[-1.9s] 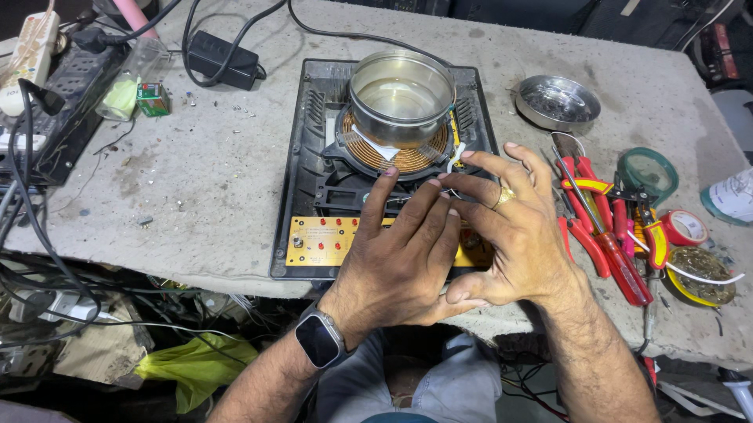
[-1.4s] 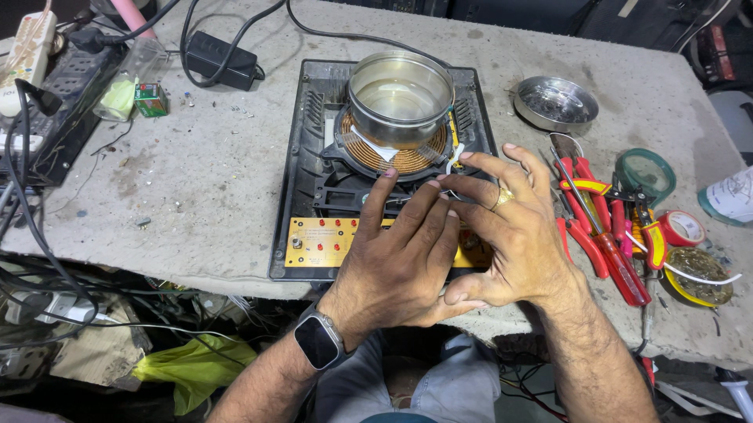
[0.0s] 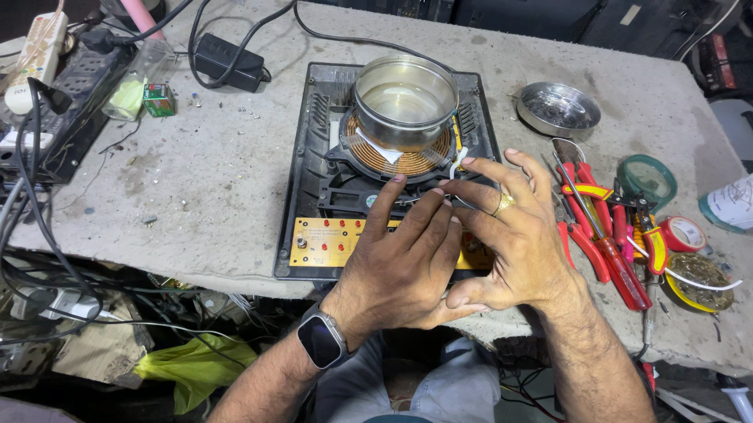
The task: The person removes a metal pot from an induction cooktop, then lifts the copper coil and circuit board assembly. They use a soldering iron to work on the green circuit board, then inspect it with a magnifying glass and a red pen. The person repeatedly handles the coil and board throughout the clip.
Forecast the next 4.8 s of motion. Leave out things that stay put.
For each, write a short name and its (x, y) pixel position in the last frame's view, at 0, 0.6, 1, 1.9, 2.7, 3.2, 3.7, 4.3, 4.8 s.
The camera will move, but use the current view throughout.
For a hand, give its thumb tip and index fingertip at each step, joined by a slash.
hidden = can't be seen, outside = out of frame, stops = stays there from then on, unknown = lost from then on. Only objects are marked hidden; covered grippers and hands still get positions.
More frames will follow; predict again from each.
left hand: (489, 301)/(454, 220) (492, 323)/(457, 231) (283, 181)/(276, 120) (258, 95)/(264, 122) (264, 100)/(268, 129) (264, 101)/(267, 130) (264, 101)/(268, 128) (269, 107)/(259, 129) (261, 115)/(263, 118)
right hand: (443, 302)/(452, 211) (460, 299)/(463, 216) (650, 163)/(590, 128) (527, 142)/(520, 157) stops

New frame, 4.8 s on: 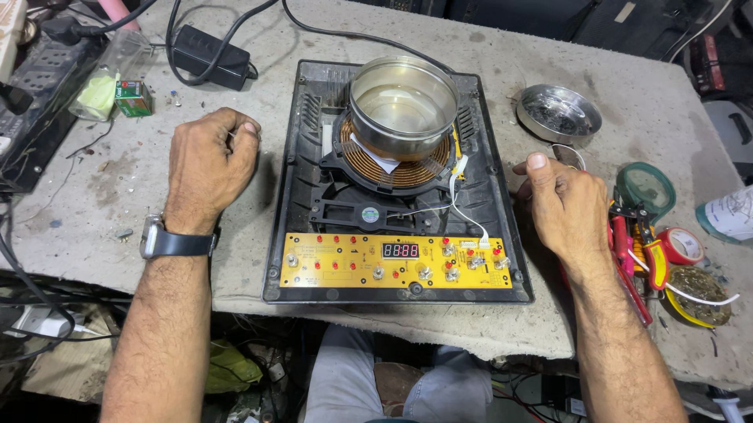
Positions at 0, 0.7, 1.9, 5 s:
right hand: (535, 155)/(524, 171) (535, 155)/(521, 171) (523, 165)/(530, 170) (529, 169)/(525, 173)

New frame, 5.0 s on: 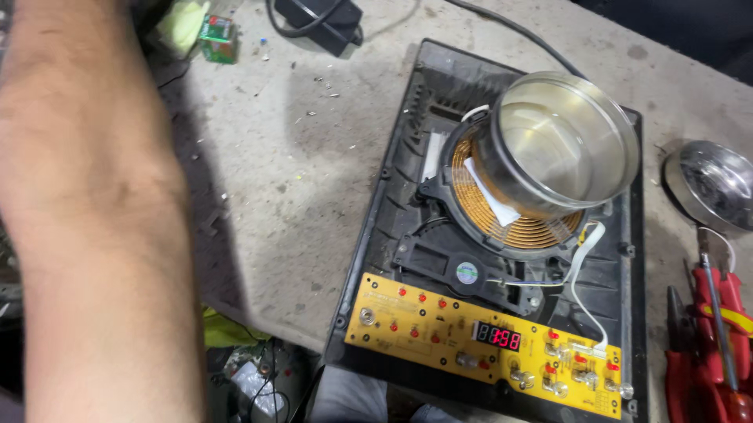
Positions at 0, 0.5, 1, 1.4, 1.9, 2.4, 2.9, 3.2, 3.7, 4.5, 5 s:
steel pot: (558, 143) (558, 143) (558, 143) (558, 143) (558, 143) (558, 143) (558, 143) (558, 143) (558, 143) (527, 160) (537, 149)
steel lid with blue sticker: (714, 186) (714, 186) (714, 186) (714, 186) (714, 186) (707, 172) (674, 184) (661, 172) (586, 113) (562, 120) (563, 114)
right hand: (718, 297)/(699, 292) outside outside outside (727, 271)/outside (704, 235)/outside (727, 194)/(751, 165) (623, 228)/(718, 141) (578, 233)/(587, 76) (554, 231)/(555, 103) (556, 229)/(613, 74)

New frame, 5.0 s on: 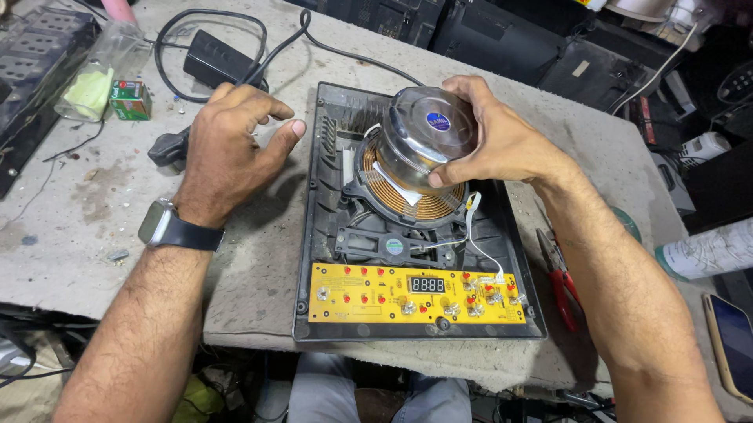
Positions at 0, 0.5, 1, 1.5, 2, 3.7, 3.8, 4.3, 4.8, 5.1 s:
steel pot: (421, 148) (518, 103) (588, 140) (588, 151) stops
steel lid with blue sticker: (434, 123) (542, 80) (608, 123) (599, 137) stops
white paper square: (404, 193) (404, 193) (433, 148) (271, 58) (539, 156) (531, 171) stops
copper induction coil: (413, 183) (413, 183) (413, 183) (413, 183) (413, 183) (413, 183) (413, 183) (413, 183) (417, 170) (425, 158)
left hand: (305, 129)/(291, 118) (414, 197)/(414, 146) (409, 174)/(417, 155) (225, 57)/(247, 41) (514, 164)/(514, 166) (461, 90)/(442, 64) (410, 110)/(398, 86) (353, 197)/(358, 175) (352, 190)/(356, 186) (366, 182)/(366, 173)
right hand: (439, 187)/(445, 86) (522, 117)/(576, 46) (562, 119)/(650, 92) (577, 138)/(638, 109) (591, 189)/(607, 181) (587, 219)/(599, 204) (544, 233)/(554, 224) (498, 215)/(499, 202) (500, 225)/(494, 207) (508, 210)/(505, 201)

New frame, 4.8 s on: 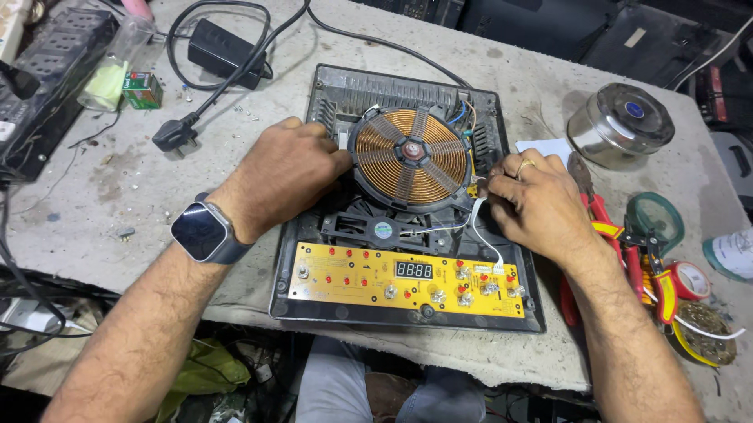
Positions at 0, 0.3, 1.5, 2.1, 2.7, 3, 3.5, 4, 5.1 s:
copper induction coil: (412, 152) (418, 138) (425, 97) (421, 109) (417, 115) (416, 115) (415, 120) (416, 110) (414, 106)
white ribbon cable: (475, 229) (475, 229) (475, 229) (475, 229) (475, 229) (475, 229) (475, 229) (476, 210) (463, 222)
left hand: (330, 171)/(334, 166) (339, 162)/(339, 152) (349, 174)/(345, 86) (348, 159)/(347, 63) (350, 163)/(370, 81) (355, 167)/(365, 114) (349, 156)/(358, 105) (349, 146)/(353, 100) (350, 130)/(355, 90)
right hand: (495, 209)/(489, 189) (499, 191)/(498, 182) (509, 84)/(516, 86) (500, 109)/(506, 109) (492, 130)/(497, 116) (487, 128)/(499, 114) (470, 176)/(468, 160) (477, 168)/(464, 163) (478, 186)/(490, 182)

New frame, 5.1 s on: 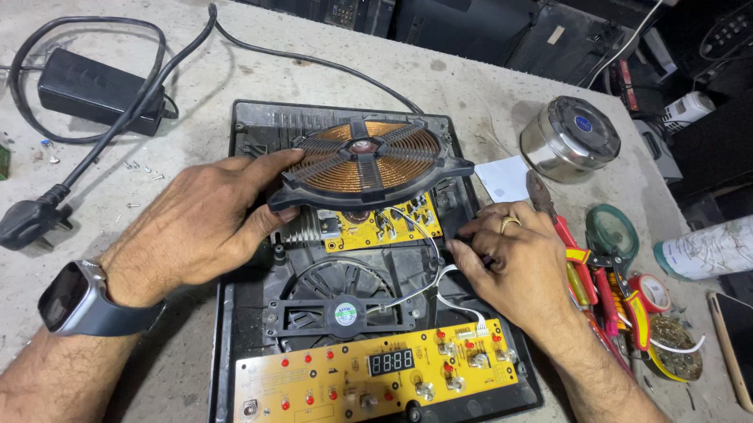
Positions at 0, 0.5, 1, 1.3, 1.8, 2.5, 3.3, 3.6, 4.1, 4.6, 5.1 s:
copper induction coil: (364, 153) (363, 153) (377, 183) (388, 175) (387, 147) (392, 160) (395, 173) (396, 178) (380, 148) (386, 165) (383, 164)
main circuit board with heatsink: (371, 221) (373, 221) (373, 247) (382, 231) (400, 193) (370, 239) (370, 235) (372, 237) (374, 230) stops
thin fan connector wire: (433, 281) (433, 281) (433, 281) (433, 281) (433, 281) (433, 281) (432, 286) (432, 287) (471, 298) stops
left hand: (287, 209)/(287, 150) (292, 213)/(290, 149) (299, 249)/(306, 163) (313, 229)/(319, 155) (314, 163)/(293, 186) (329, 189)/(304, 184) (337, 198)/(307, 176) (339, 204)/(306, 179) (317, 182)/(295, 172) (324, 193)/(303, 165) (320, 191)/(299, 170)
right hand: (453, 250)/(465, 241) (440, 250)/(451, 217) (435, 240)/(462, 181) (455, 229)/(461, 180) (489, 207)/(537, 136) (446, 240)/(443, 218) (411, 224)/(414, 215) (417, 214)/(428, 212) (499, 244)/(503, 231) (488, 231)/(505, 221) (485, 228)/(502, 215)

